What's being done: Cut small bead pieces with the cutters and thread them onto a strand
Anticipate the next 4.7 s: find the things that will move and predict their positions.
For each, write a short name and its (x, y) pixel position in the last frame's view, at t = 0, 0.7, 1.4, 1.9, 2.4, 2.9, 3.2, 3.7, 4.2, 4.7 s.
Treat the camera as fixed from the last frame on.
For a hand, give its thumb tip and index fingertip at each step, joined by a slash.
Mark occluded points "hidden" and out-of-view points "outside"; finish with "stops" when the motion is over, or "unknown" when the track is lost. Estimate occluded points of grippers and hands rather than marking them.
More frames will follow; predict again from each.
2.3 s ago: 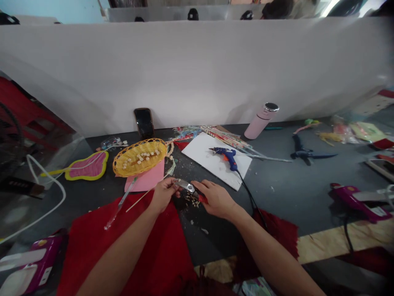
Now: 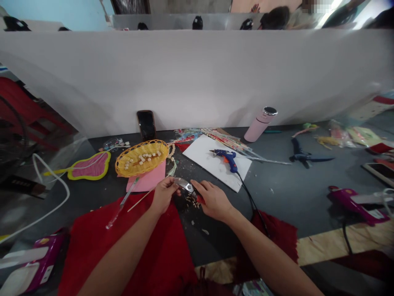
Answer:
right hand: (201, 199)/(192, 181) (203, 199)/(193, 179) (202, 201)/(192, 185) (202, 198)/(195, 186) (201, 197)/(199, 194) (202, 197)/(198, 195) (201, 198)/(198, 195) (201, 199)/(198, 196) (198, 201)/(191, 182) (199, 201)/(192, 186)

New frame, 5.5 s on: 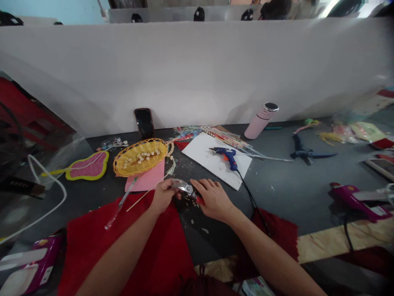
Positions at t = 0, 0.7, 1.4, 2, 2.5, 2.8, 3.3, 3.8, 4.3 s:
left hand: (179, 189)/(181, 186) (179, 185)/(180, 184) (179, 188)/(180, 185) (178, 189)/(180, 186) (180, 186)/(181, 185) (179, 183)/(180, 182) (180, 185)/(181, 184) (176, 182)/(176, 180) (177, 182)/(177, 180)
right hand: (199, 199)/(191, 181) (200, 198)/(195, 192) (200, 200)/(194, 193) (199, 201)/(190, 185) (198, 201)/(191, 185) (196, 198)/(194, 188) (198, 200)/(196, 196) (203, 200)/(194, 188) (205, 198)/(193, 186)

